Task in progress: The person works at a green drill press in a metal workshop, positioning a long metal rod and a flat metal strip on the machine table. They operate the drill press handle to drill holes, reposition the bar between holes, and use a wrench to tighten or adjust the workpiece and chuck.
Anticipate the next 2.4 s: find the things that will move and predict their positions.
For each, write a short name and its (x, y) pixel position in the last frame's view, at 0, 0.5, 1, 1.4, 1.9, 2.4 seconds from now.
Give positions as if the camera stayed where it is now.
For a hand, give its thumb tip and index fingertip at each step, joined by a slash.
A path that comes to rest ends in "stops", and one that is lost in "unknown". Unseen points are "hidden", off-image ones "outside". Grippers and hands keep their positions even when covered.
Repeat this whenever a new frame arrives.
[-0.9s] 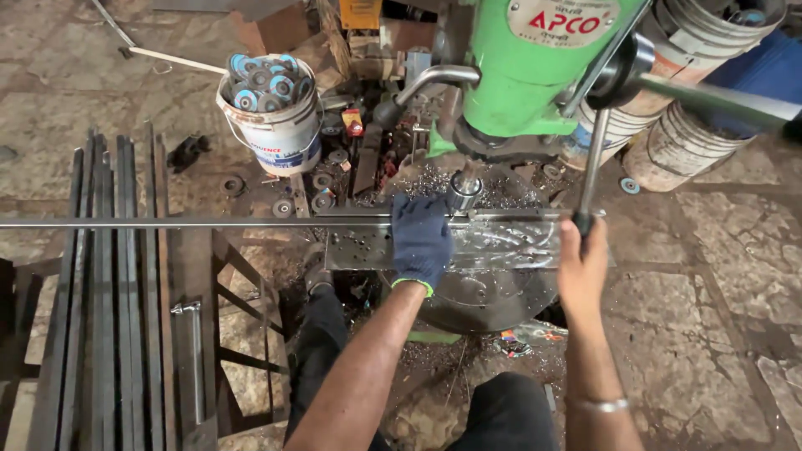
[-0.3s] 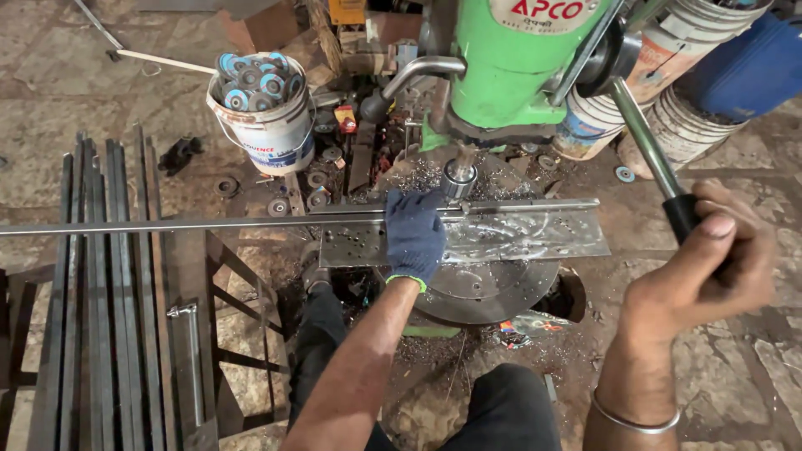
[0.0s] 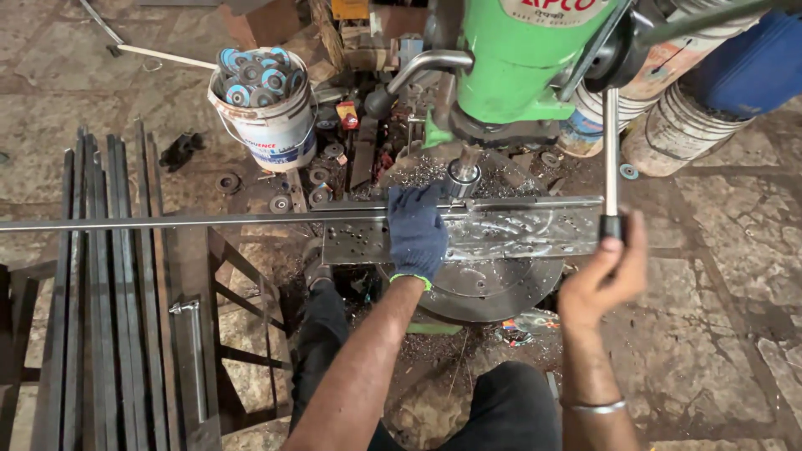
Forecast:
drill press feed handle with black grips: (614, 73) (610, 69) (606, 70) (633, 70) (616, 73) (610, 73)
left hand: (436, 213)/(440, 184) (439, 214)/(441, 194) (318, 208)/(304, 210) (338, 224)/(312, 241) (340, 221)/(325, 227) (338, 223)/(326, 227)
right hand: (616, 237)/(636, 211) (564, 210)/(577, 198) (569, 216)/(570, 218) (546, 158)/(550, 163) (554, 103)/(545, 99) (546, 136)/(539, 130)

